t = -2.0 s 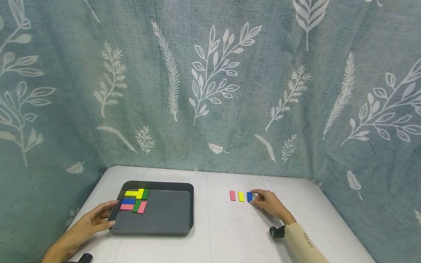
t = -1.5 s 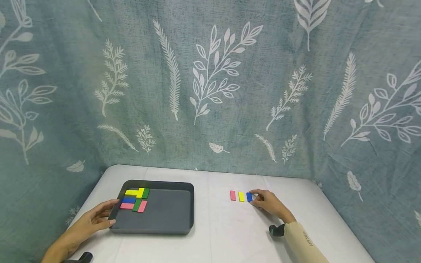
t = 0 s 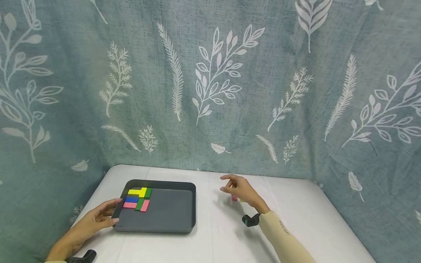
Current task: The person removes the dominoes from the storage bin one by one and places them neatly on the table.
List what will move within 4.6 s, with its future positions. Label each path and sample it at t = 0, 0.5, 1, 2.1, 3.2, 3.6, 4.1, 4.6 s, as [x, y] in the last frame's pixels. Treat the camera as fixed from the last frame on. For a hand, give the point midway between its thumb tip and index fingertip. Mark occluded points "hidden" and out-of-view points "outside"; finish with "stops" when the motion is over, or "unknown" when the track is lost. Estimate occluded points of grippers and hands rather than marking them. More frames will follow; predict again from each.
right hand: [225, 181] [200, 183] [177, 186] [158, 190] [150, 193] [154, 191] [158, 192] [159, 192]

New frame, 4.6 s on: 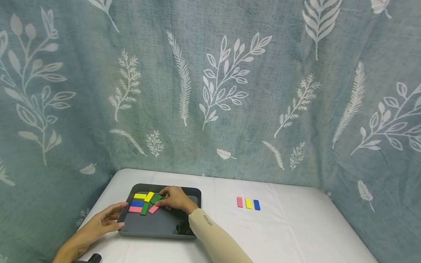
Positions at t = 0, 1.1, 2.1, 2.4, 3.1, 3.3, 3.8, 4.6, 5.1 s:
pink domino: [154, 209] [154, 209] [162, 201] [166, 196] [184, 193] [190, 193] [207, 193] [237, 199] [251, 202]
right hand: [164, 197] [166, 203] [170, 199] [173, 195] [190, 192] [196, 191] [212, 192] [240, 197] [254, 199]

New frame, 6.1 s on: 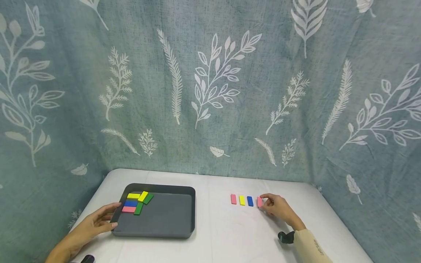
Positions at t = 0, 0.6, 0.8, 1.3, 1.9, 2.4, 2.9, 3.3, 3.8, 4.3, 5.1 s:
right hand: [263, 200] [262, 200] [262, 199] [255, 191] [233, 185] [211, 183] [190, 185] [176, 188] [163, 192] [158, 194] [155, 196]

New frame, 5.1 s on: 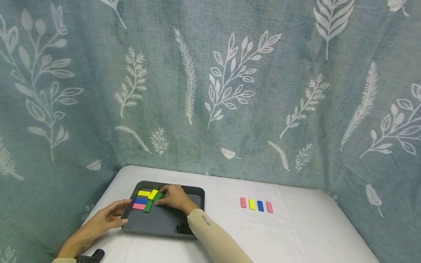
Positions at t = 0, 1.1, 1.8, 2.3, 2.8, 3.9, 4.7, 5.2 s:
green domino: [158, 197] [159, 198] [173, 190] [190, 188] [212, 187] [257, 197] [277, 205] [279, 208]
right hand: [165, 195] [167, 196] [179, 189] [195, 186] [217, 186] [260, 195] [279, 203] [282, 204]

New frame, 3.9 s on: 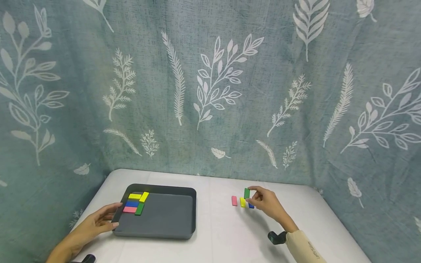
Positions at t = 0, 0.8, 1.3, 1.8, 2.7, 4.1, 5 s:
green domino: [247, 194] [266, 201] [268, 203] stops
right hand: [250, 192] [269, 199] [271, 200] [269, 201] [266, 194] [190, 181] [162, 188]

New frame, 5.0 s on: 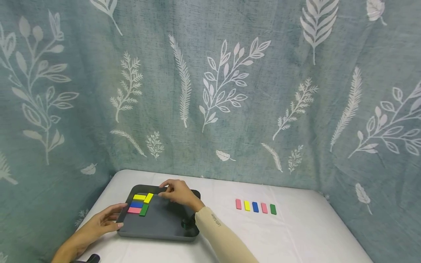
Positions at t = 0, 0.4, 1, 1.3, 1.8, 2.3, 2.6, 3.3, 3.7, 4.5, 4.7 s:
yellow domino: [149, 198] [149, 198] [148, 199] [148, 199] [148, 199] [149, 199] [148, 200] [150, 201] [155, 196] [177, 191] [183, 191]
right hand: [166, 189] [161, 193] [154, 200] [153, 200] [156, 196] [156, 197] [156, 198] [158, 198] [162, 195] [183, 189] [189, 189]

